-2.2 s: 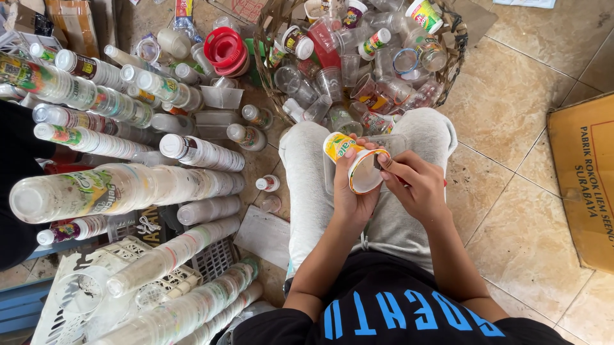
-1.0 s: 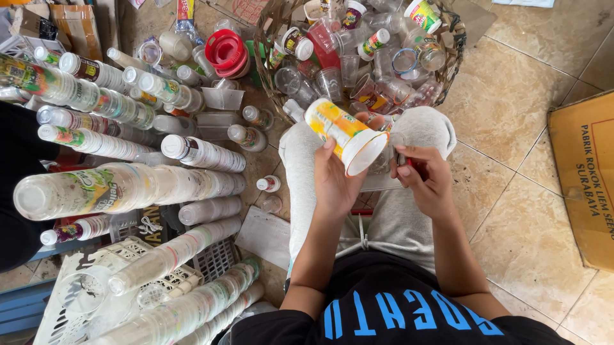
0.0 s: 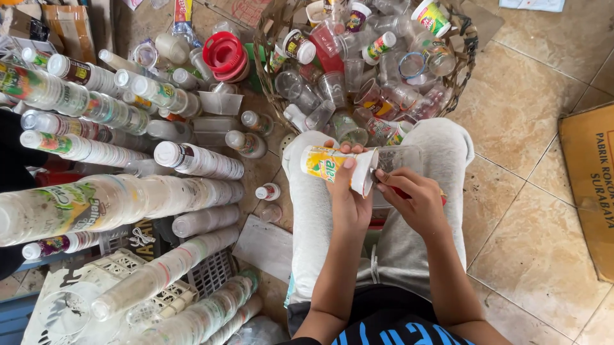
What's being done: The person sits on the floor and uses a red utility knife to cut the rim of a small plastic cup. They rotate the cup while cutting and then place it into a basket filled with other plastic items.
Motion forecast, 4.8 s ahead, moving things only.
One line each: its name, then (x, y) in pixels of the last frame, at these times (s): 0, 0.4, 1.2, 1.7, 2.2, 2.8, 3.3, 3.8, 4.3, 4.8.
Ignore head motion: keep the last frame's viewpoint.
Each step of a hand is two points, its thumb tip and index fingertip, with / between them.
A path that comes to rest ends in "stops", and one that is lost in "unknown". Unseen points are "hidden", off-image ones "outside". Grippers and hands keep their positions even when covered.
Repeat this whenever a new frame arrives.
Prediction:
yellow and white plastic cup: (339, 167) (347, 168) (313, 166) (317, 165) (350, 172) (357, 170) (370, 173) (366, 168) (368, 170) (362, 168)
red utility knife: (401, 191) (402, 188) (407, 188) (415, 184) (401, 207) (408, 200) (428, 182) (414, 194) (414, 193) (423, 197)
left hand: (348, 162)/(328, 142) (347, 157)/(338, 145) (313, 152)/(305, 147) (302, 155)/(306, 145) (338, 157)/(345, 148) (346, 157)/(349, 150) (360, 157)/(366, 152) (355, 152)/(361, 146) (357, 155)/(366, 150) (352, 155)/(361, 151)
right hand: (381, 181)/(377, 179) (383, 179)/(380, 176) (389, 187)/(387, 180) (392, 187)/(397, 164) (378, 201)/(376, 192) (388, 192)/(384, 190) (409, 173)/(411, 176) (394, 188)/(390, 185) (397, 189)/(394, 188) (403, 193)/(404, 190)

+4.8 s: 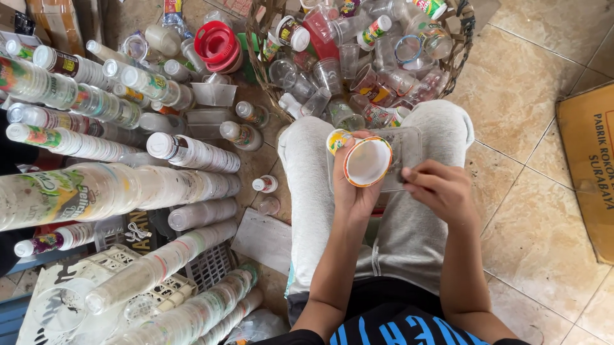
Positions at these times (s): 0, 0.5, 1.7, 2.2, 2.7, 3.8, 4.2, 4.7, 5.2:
yellow and white plastic cup: (360, 156) (369, 167) (363, 163) (362, 162) (365, 164) (324, 163) (318, 164) (333, 163) (346, 166)
red utility knife: (422, 184) (427, 159) (412, 184) (409, 179) (414, 182) (443, 182) (435, 175) (394, 188) (398, 185)
left hand: (349, 143)/(358, 139) (362, 149)/(367, 145) (349, 147)/(357, 143) (344, 148)/(348, 148) (352, 149)/(358, 148) (305, 150)/(311, 144) (297, 150)/(303, 144) (320, 147)/(325, 144) (330, 151)/(335, 148)
right hand: (402, 180)/(403, 178) (414, 154)/(417, 155) (396, 181)/(392, 177) (392, 176)/(388, 172) (401, 180)/(396, 178) (452, 156)/(427, 144) (401, 164)/(412, 160) (375, 188)/(372, 169) (377, 180)/(373, 178)

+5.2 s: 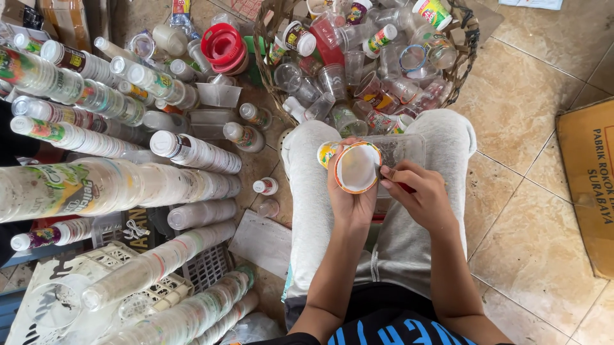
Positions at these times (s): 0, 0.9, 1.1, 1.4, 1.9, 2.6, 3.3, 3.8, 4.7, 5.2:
yellow and white plastic cup: (352, 165) (364, 163) (367, 165) (365, 164) (354, 159) (345, 137) (354, 162) (354, 164) (328, 164) (323, 161)
red utility knife: (404, 185) (414, 177) (451, 160) (415, 179) (431, 175) (408, 186) (403, 180) (404, 176) (424, 166) (397, 178)
left hand: (337, 149)/(341, 147) (351, 147)/(361, 145) (354, 150)/(363, 148) (350, 147)/(355, 145) (336, 143)/(347, 139) (316, 133)/(342, 113) (342, 141)/(347, 133) (342, 142)/(348, 136) (314, 142)/(319, 139) (299, 141)/(311, 140)
right hand: (383, 179)/(379, 177) (395, 175)/(399, 180) (430, 149)/(437, 161) (396, 179)/(398, 180) (407, 167)/(409, 170) (386, 181)/(386, 178) (384, 182)/(382, 178) (382, 178)/(378, 174) (399, 164)/(405, 155) (375, 181)/(374, 166)

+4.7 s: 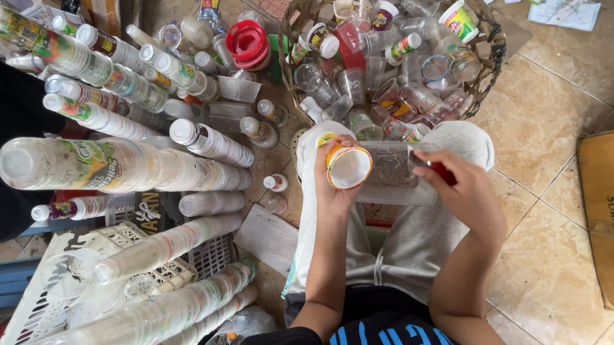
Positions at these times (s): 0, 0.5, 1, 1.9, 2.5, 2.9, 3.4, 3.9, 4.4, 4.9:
yellow and white plastic cup: (344, 162) (339, 159) (336, 154) (332, 151) (360, 154) (363, 161) (366, 158) (370, 164) (370, 158) (364, 155)
red utility knife: (440, 172) (412, 181) (435, 182) (462, 172) (420, 188) (423, 194) (420, 184) (423, 168) (426, 188) (421, 182)
clear rectangular plastic container: (390, 172) (390, 172) (390, 172) (395, 173) (403, 166) stops
left hand: (332, 139)/(337, 137) (318, 136)/(330, 137) (310, 138)/(327, 133) (307, 139)/(326, 131) (341, 143)/(354, 134) (346, 149)/(359, 134) (349, 140)/(364, 132) (357, 147)/(369, 139) (356, 144)/(360, 140) (354, 144)/(354, 136)
right hand: (416, 168)/(422, 160) (390, 182)/(389, 168) (441, 145)/(413, 143) (430, 162)/(432, 175) (402, 188)/(401, 157) (400, 191)/(393, 184) (395, 178)/(389, 178) (405, 153)/(405, 165) (402, 184)/(398, 183) (397, 176)/(394, 175)

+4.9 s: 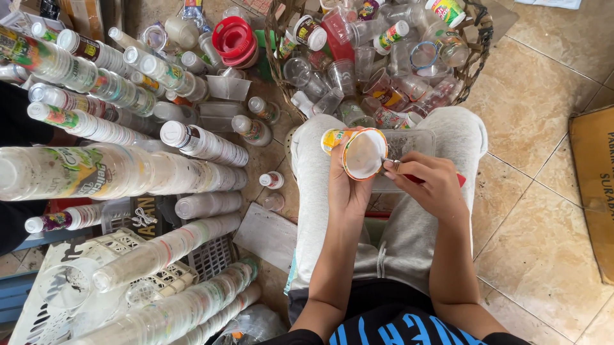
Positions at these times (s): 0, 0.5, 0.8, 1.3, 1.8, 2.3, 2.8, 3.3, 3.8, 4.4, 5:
yellow and white plastic cup: (356, 151) (359, 153) (364, 154) (363, 151) (364, 144) (352, 149) (356, 147) (360, 150) (361, 156) (345, 153) (336, 154)
red utility knife: (413, 175) (418, 176) (421, 167) (422, 167) (440, 170) (407, 179) (421, 180) (420, 175) (417, 176) (403, 182) (400, 222)
left hand: (345, 140)/(345, 133) (346, 141)/(348, 132) (353, 140)/(355, 132) (338, 138)/(355, 134) (340, 133)/(363, 128) (324, 131)/(350, 131) (335, 139)/(361, 127) (352, 135)/(367, 126) (353, 142)/(363, 136) (329, 136)/(339, 131) (329, 141)/(335, 131)
right hand: (390, 171)/(387, 170) (392, 172)/(392, 175) (397, 163)/(396, 163) (397, 161)/(395, 159) (412, 162)/(413, 158) (384, 173)/(383, 173) (399, 175)/(396, 173) (397, 167)/(396, 169) (393, 168)/(395, 170) (383, 180)/(383, 178) (371, 192)/(353, 190)

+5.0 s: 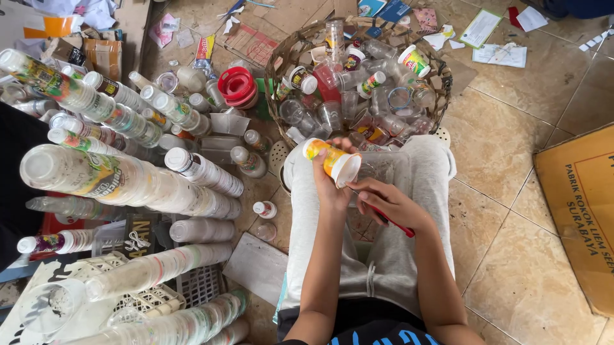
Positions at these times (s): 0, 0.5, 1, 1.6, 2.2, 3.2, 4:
yellow and white plastic cup: (332, 161) (337, 161) (341, 157) (345, 156) (329, 154) (326, 161) (328, 163)
red utility knife: (390, 218) (385, 193) (387, 184) (387, 173) (377, 190) (374, 194) (370, 193)
left hand: (326, 149)/(331, 142) (330, 147)/(332, 142) (333, 143)/(341, 142) (335, 143)/(345, 146) (320, 147)/(321, 140) (310, 152)/(313, 144) (311, 158)/(316, 142)
right hand: (363, 192)/(347, 191) (373, 189)/(364, 187) (371, 181)/(367, 177) (373, 176)/(372, 172) (365, 194)/(360, 191) (364, 197)/(352, 188) (370, 193)/(350, 181)

